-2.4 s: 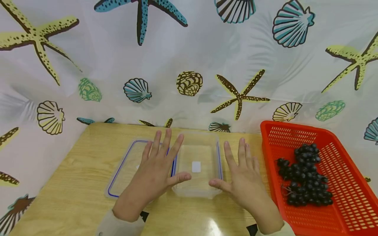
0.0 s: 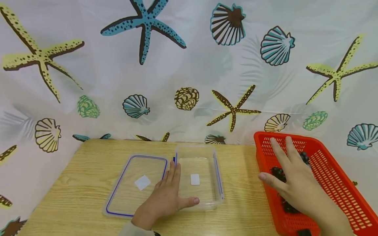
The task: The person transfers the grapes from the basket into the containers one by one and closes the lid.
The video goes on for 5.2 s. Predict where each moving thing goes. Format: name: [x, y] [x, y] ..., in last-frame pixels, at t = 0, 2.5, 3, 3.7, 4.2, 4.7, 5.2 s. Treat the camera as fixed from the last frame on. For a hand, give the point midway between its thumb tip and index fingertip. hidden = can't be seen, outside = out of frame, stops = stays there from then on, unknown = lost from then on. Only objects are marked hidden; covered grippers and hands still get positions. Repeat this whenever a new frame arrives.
bunch of dark grapes: [304, 160] [300, 169] [306, 163] [300, 155] [283, 156] [254, 160] [220, 171]
right hand: [247, 152] [264, 160] [268, 148] [267, 140] [252, 141] [223, 147] [194, 155]

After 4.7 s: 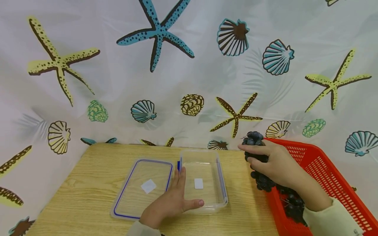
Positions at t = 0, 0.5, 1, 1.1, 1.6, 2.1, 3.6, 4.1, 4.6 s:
bunch of dark grapes: [259, 161] [226, 172] [203, 175] [201, 176] [197, 177] [199, 179] [195, 180] stops
right hand: [228, 150] [200, 158] [180, 161] [177, 161] [174, 161] [179, 160] [235, 126] [260, 137] [265, 153]

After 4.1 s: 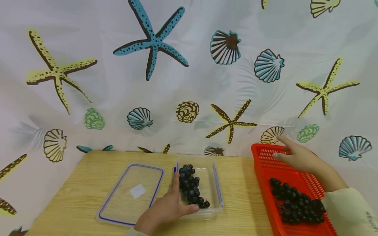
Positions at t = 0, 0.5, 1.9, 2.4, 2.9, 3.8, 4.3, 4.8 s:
bunch of dark grapes: [292, 195] [292, 195] [291, 188] [291, 184] [297, 184] [285, 175] [264, 173] [235, 175]
right hand: [255, 142] [260, 158] [257, 170] [259, 177] [267, 176] [256, 167] [236, 164] [212, 160]

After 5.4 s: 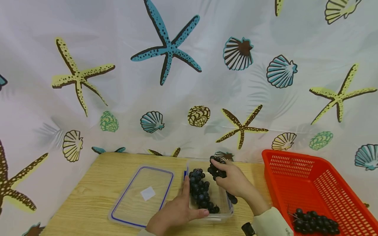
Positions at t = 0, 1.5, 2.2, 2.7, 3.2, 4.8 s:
bunch of dark grapes: [222, 178] [224, 190] stops
bunch of dark grapes: [314, 222] [314, 222] [314, 222] [314, 222] hidden [306, 212]
right hand: [201, 163] [233, 171] [263, 183] [270, 196] unknown

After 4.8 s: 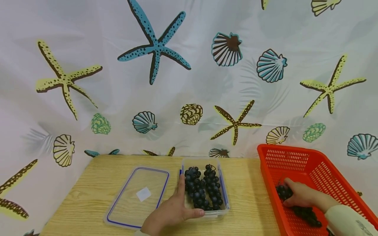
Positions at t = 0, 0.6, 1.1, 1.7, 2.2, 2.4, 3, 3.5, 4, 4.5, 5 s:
bunch of dark grapes: [298, 206] [303, 209] [303, 207] [296, 193] [287, 180] [280, 177] [242, 174] [211, 176] [200, 196] [197, 194] [197, 193]
right hand: [264, 187] [266, 191] [267, 184] [264, 172] [256, 160] [252, 157] [220, 155] [197, 161] [186, 183] [180, 186] [180, 191]

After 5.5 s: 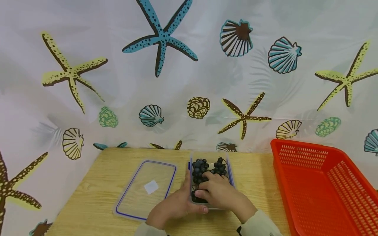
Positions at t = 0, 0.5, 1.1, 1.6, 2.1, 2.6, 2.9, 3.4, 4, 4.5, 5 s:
bunch of dark grapes: [204, 191] [208, 188] [207, 192] [227, 189] stops
clear lid with blue rim: [148, 189] [148, 189] [148, 189] [148, 189] [151, 189] [154, 190] [155, 190] [156, 181] [161, 171] [165, 161] [173, 151]
left hand: [187, 178] [188, 178] [187, 177] [165, 165] [141, 171] [139, 173] [138, 171] [137, 160] [140, 153] [142, 147] [145, 142]
right hand: [186, 187] [185, 189] [184, 177] [158, 170] [152, 174] [154, 175] [154, 174] [158, 166] [166, 157] [175, 152] [188, 145]

